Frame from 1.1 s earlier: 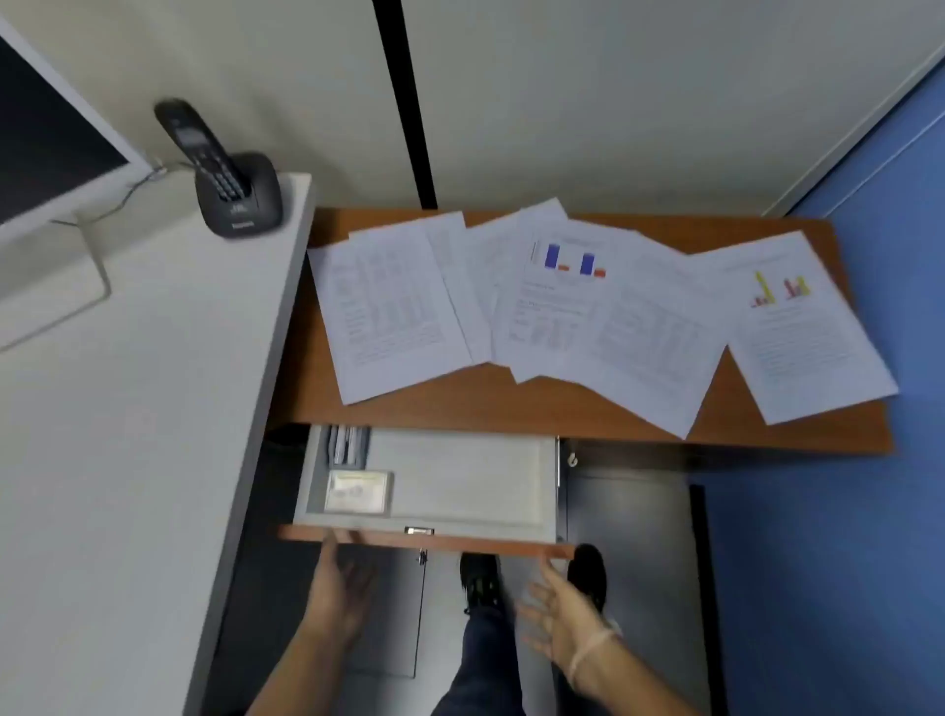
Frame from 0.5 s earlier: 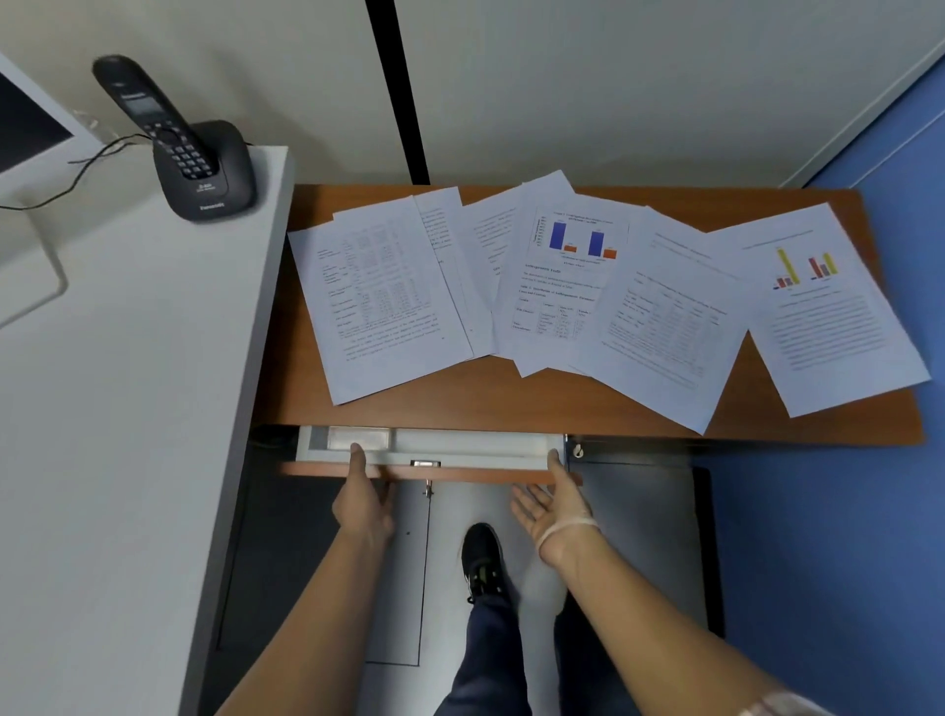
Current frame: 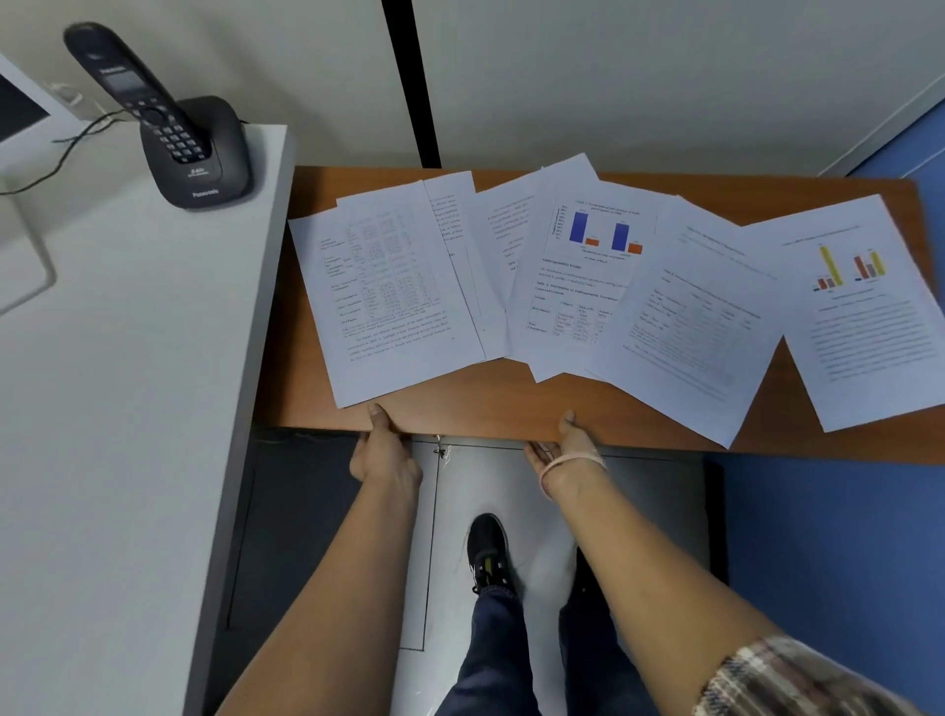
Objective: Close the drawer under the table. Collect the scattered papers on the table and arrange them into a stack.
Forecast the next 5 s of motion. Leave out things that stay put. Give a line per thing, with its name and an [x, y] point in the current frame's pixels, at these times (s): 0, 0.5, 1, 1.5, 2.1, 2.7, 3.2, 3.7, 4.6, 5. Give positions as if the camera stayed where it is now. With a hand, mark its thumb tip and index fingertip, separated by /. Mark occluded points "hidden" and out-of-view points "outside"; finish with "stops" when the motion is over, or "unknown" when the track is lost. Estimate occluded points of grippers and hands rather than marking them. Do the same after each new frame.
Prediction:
printed text sheet: [505, 229] [505, 229] [505, 229] [505, 229] [505, 229] [505, 229] [506, 209] [533, 199] hidden hidden
white paper sheet: [564, 176] [564, 176] [564, 176] [564, 176] [564, 176] [564, 176] [582, 158] [606, 155] hidden hidden
sheet with heading and table: [694, 319] [694, 319] [694, 319] [694, 319] [694, 319] [697, 322] [608, 289] [604, 288] [675, 190] [755, 200]
left hand: [380, 402]/[384, 419] [391, 440]/[426, 443] [438, 450]/[451, 448] [440, 458]/[435, 467] [449, 470]/[429, 470] [570, 294]/[504, 274] [573, 264]/[514, 238] [580, 240]/[560, 244] [640, 208]/[610, 187] [766, 248]/[740, 226]
right hand: [560, 402]/[544, 425] [551, 416]/[554, 431] [523, 400]/[533, 326] [523, 400]/[532, 325] [524, 393]/[528, 325] [688, 331]/[733, 296] [605, 302]/[630, 270] [615, 298]/[635, 254] [681, 220]/[706, 226] [824, 211]/[830, 218]

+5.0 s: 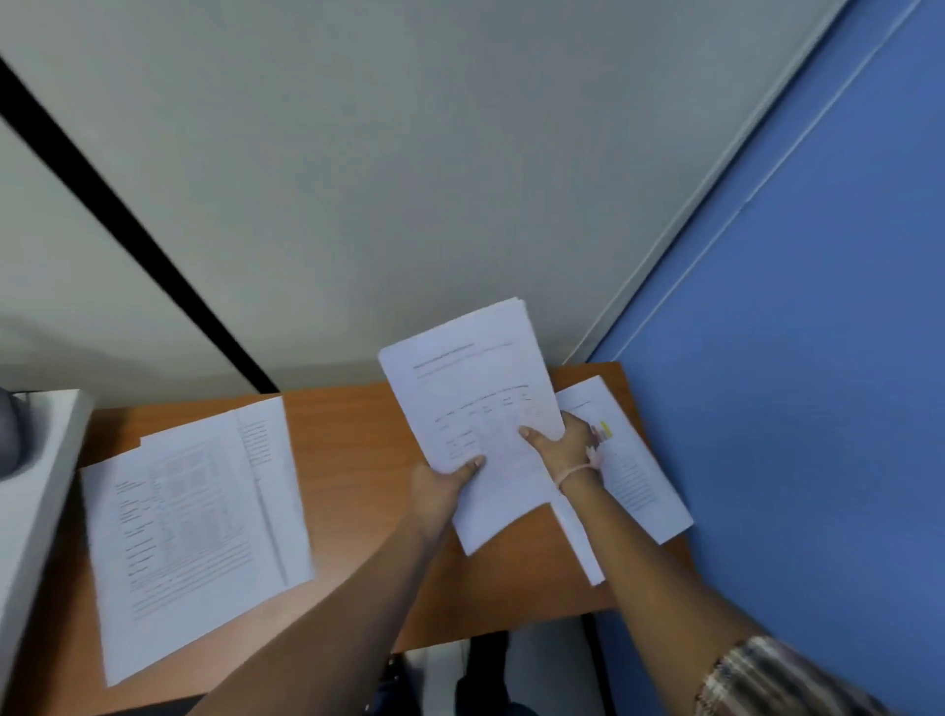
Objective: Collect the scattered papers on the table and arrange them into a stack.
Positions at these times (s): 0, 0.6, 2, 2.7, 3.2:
sheet with heading and table: [475, 421] [554, 462] [473, 433] [216, 511] [205, 522]
sheet with yellow and red chart: [628, 472] [607, 423] hidden hidden hidden
left hand: [485, 461]/[468, 443] [563, 479]/[524, 480] [427, 455]/[425, 445] [163, 511]/[144, 518] [166, 523]/[137, 530]
right hand: [517, 429]/[531, 426] [597, 460]/[619, 446] [495, 455]/[503, 449] [248, 492]/[266, 484] [236, 499]/[287, 477]

